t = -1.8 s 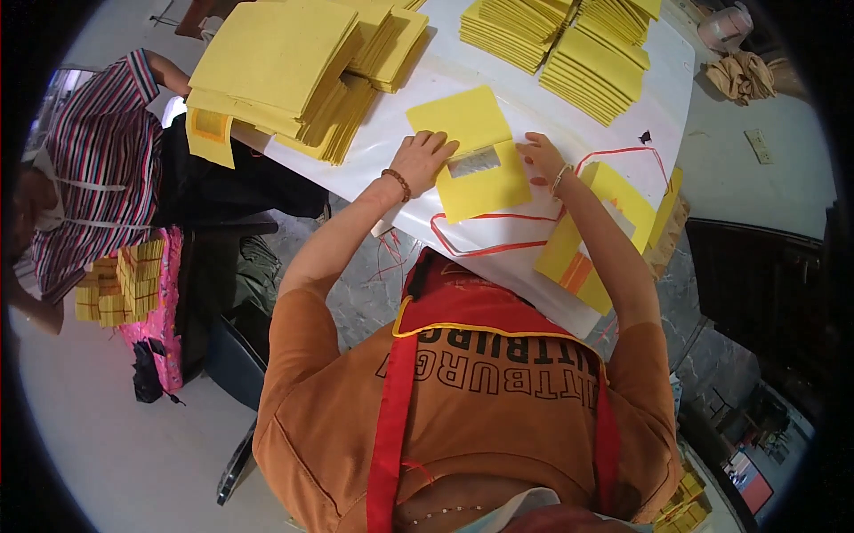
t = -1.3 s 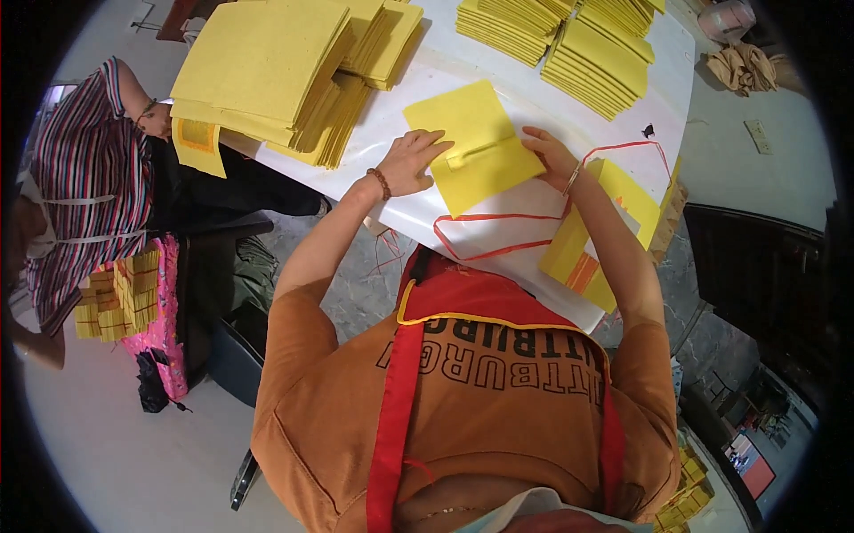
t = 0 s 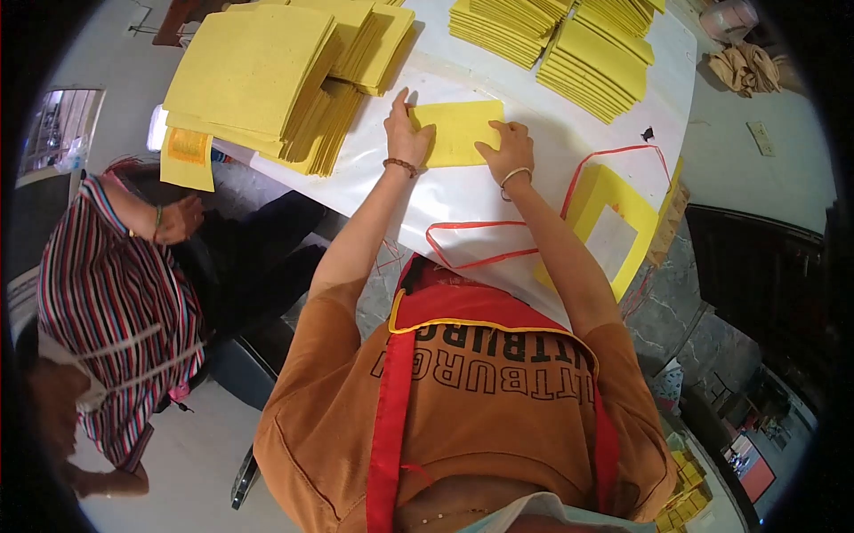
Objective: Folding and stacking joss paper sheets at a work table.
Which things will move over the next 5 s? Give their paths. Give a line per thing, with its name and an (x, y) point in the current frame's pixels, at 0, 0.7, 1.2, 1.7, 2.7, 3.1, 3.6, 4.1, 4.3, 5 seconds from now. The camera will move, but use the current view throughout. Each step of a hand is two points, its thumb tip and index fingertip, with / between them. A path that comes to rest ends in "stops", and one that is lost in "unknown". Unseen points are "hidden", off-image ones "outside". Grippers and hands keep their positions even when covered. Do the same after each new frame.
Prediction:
yellow joss paper with silver foil: (458, 133) (475, 131) (478, 134) (473, 132) (466, 127) stops
left hand: (433, 131)/(402, 95) (458, 137)/(454, 122) (458, 133)/(448, 112) (481, 146)/(488, 113) (570, 232)/(559, 201) (563, 231)/(555, 201) (554, 282)/(567, 272) (564, 265)/(560, 259) (566, 262)/(560, 260) (570, 263)/(592, 222)
right hand: (478, 146)/(491, 123) (497, 136)/(526, 114) (504, 139)/(513, 123) (488, 156)/(503, 130) (634, 261)/(627, 240) (622, 256)/(623, 238) (603, 271)/(601, 262) (628, 271)/(607, 260) (633, 273)/(608, 259) (606, 268)/(608, 254)

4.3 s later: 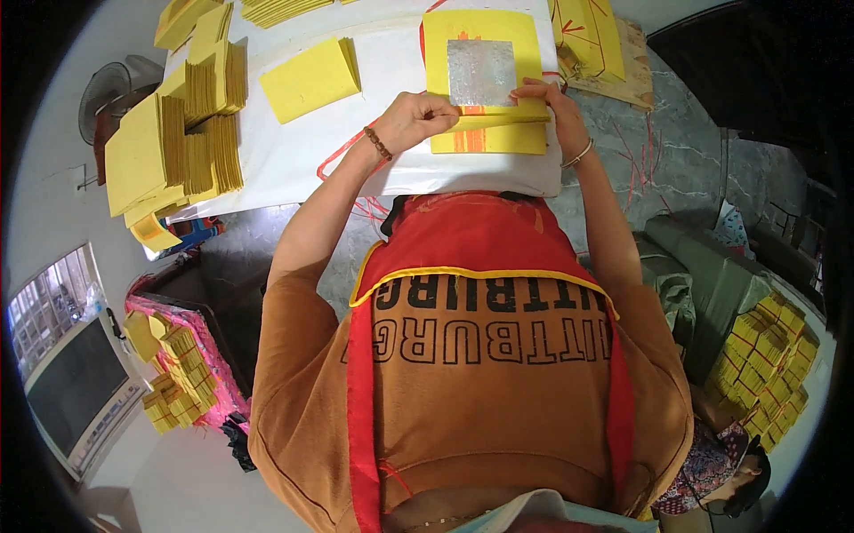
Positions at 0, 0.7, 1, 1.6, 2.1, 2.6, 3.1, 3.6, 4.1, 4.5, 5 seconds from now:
yellow joss paper with silver foil: (483, 73) (485, 61) (485, 74) (479, 77) (477, 82) (480, 80) (479, 82) (394, 50) (317, 83) (318, 79) (315, 75)
left hand: (453, 120)/(453, 122) (444, 114)/(445, 65) (425, 112)/(455, 91) (436, 93)/(432, 98) (436, 95)/(433, 98) (494, 98)/(493, 61) (492, 125)/(494, 81) (387, 76)/(402, 42) (321, 104)/(334, 74) (337, 104)/(339, 75) (345, 92)/(344, 71)
right hand: (550, 87)/(517, 93) (524, 103)/(519, 89) (530, 111)/(527, 88) (520, 89)/(527, 69) (518, 88)/(521, 67) (517, 88)/(522, 69) (498, 133)/(508, 95) (591, 81)/(577, 66) (560, 93)/(554, 82) (555, 101)/(551, 89) (511, 117)/(509, 95)

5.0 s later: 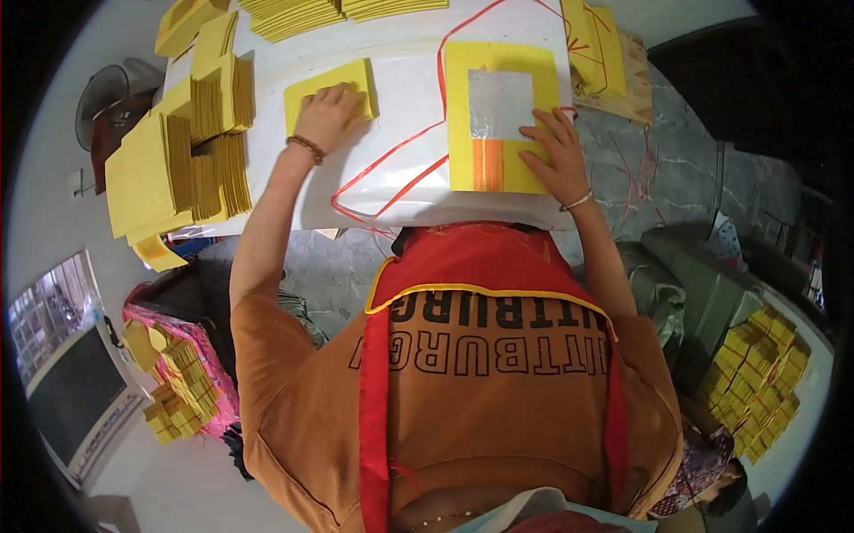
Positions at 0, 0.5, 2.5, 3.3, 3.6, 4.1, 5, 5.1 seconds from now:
yellow joss paper with silver foil: (503, 113) (500, 112) (505, 120) (500, 122) (504, 122) (450, 90) (330, 100) (333, 96)
left hand: (360, 117)/(359, 95) (481, 174)/(478, 166) (461, 119)/(445, 130) (510, 160)/(524, 129) (511, 160)/(525, 128) (440, 114)/(459, 79) (340, 127)/(345, 94) (346, 117)/(346, 92)
right hand: (525, 153)/(526, 131) (532, 143)/(526, 126) (541, 123)/(550, 111) (533, 136)/(551, 109) (511, 171)/(528, 131) (596, 138)/(597, 111) (552, 151)/(553, 132) (549, 152)/(549, 134)

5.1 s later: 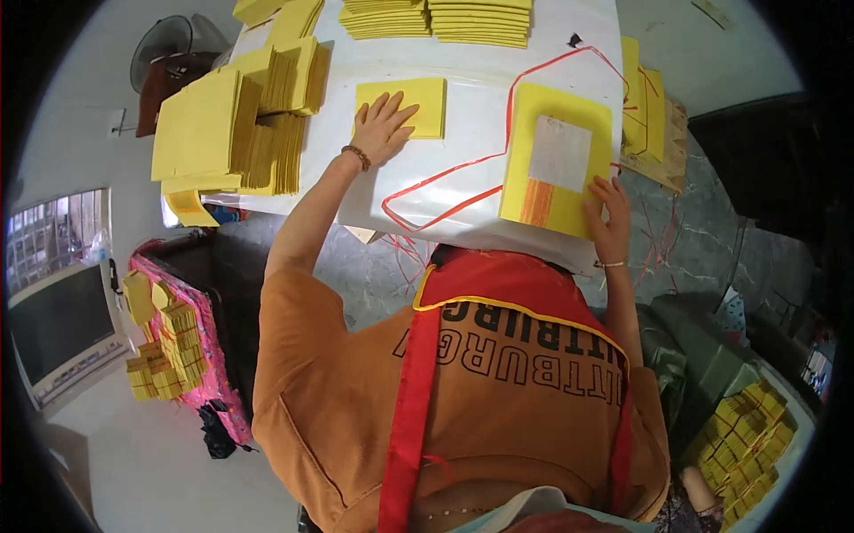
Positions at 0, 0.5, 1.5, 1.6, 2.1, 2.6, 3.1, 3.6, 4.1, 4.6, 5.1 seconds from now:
yellow joss paper with silver foil: hidden (558, 165) (559, 154) (559, 155) (561, 154) (554, 173) (551, 160) (549, 160) (551, 159) (555, 157) (554, 125)
left hand: (407, 131)/(412, 108) (521, 191)/(527, 171) (533, 192)/(532, 194) (534, 189)/(532, 191) (523, 197)/(542, 176) (506, 199)/(521, 195) (507, 157)/(504, 157) (505, 157)/(501, 151) (552, 202)/(569, 165) (541, 199)/(557, 162) (519, 146)/(538, 118)
right hand: (589, 204)/(592, 187) (571, 213)/(577, 196) (605, 192)/(585, 187) (605, 191)/(585, 184) (581, 202)/(584, 184) (574, 230)/(572, 217) (578, 181)/(594, 161) (575, 178)/(592, 159) (574, 178)/(590, 160) (550, 198)/(570, 168) (613, 189)/(620, 162)

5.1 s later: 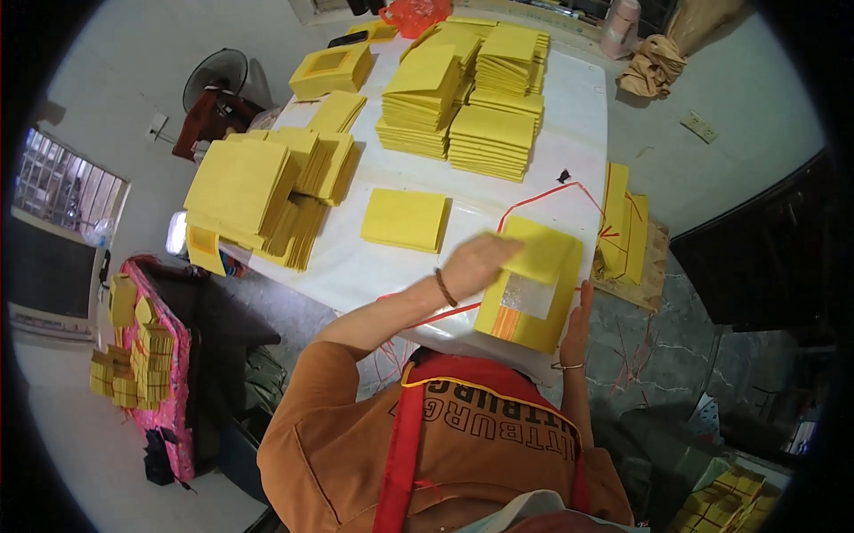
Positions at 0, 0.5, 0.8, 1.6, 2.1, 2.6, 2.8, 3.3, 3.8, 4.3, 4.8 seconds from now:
yellow joss paper with silver foil: (531, 251) (410, 216) (405, 218) (399, 206) (391, 208) stops
left hand: (503, 266)/(520, 244) (401, 228)/(420, 211) (395, 235)/(412, 216) (401, 244)/(427, 216) (483, 295)/(478, 267) (482, 297)/(475, 267) (476, 299)/(471, 266) (479, 301)/(476, 266) (478, 301)/(477, 266) (485, 306)/(484, 272) (491, 336)/(511, 309)
right hand: (579, 306)/(589, 283) (560, 311)/(568, 290) (558, 312)/(560, 293) (598, 374)/(601, 365) (525, 412)/(517, 408) (489, 420)/(472, 423) (491, 424)/(476, 427) (489, 424)/(478, 426) (489, 423)/(483, 425) (588, 344)/(588, 337) (542, 314)/(544, 304)

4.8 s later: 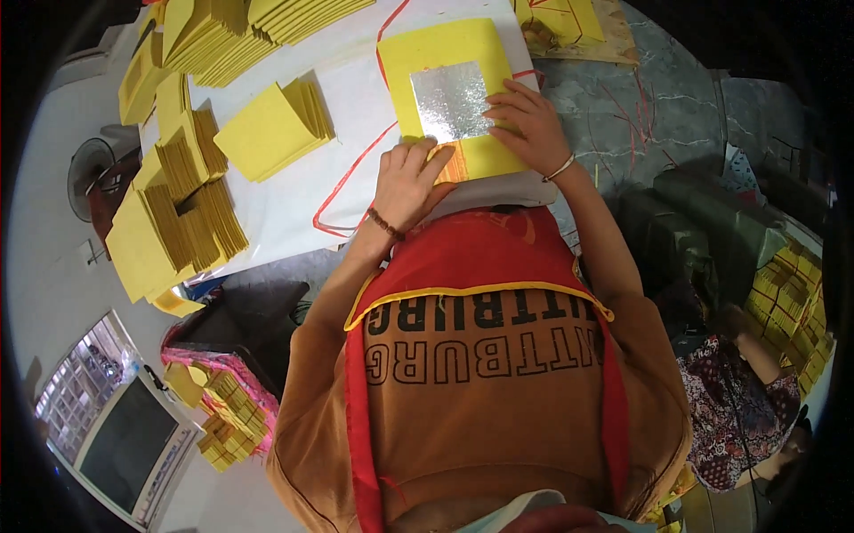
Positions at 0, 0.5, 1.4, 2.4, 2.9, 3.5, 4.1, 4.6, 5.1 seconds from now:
yellow joss paper with silver foil: (452, 99) (452, 94) (453, 95) (452, 99) (451, 100) (453, 96) (255, 138) (285, 129) (290, 125)
left hand: (449, 186)/(449, 146) (438, 158)/(438, 150) (430, 165)/(432, 133) (416, 129)/(401, 104) (470, 142)/(463, 91) (473, 127)/(472, 92) (261, 157)/(253, 131) (294, 150)/(295, 120) (302, 151)/(295, 114)
right hand: (494, 130)/(490, 117) (517, 106)/(497, 112) (505, 130)/(496, 113) (494, 101)/(511, 70) (495, 101)/(511, 76) (493, 120)/(492, 83) (544, 114)/(541, 91) (580, 145)/(575, 130) (564, 130)/(562, 118)

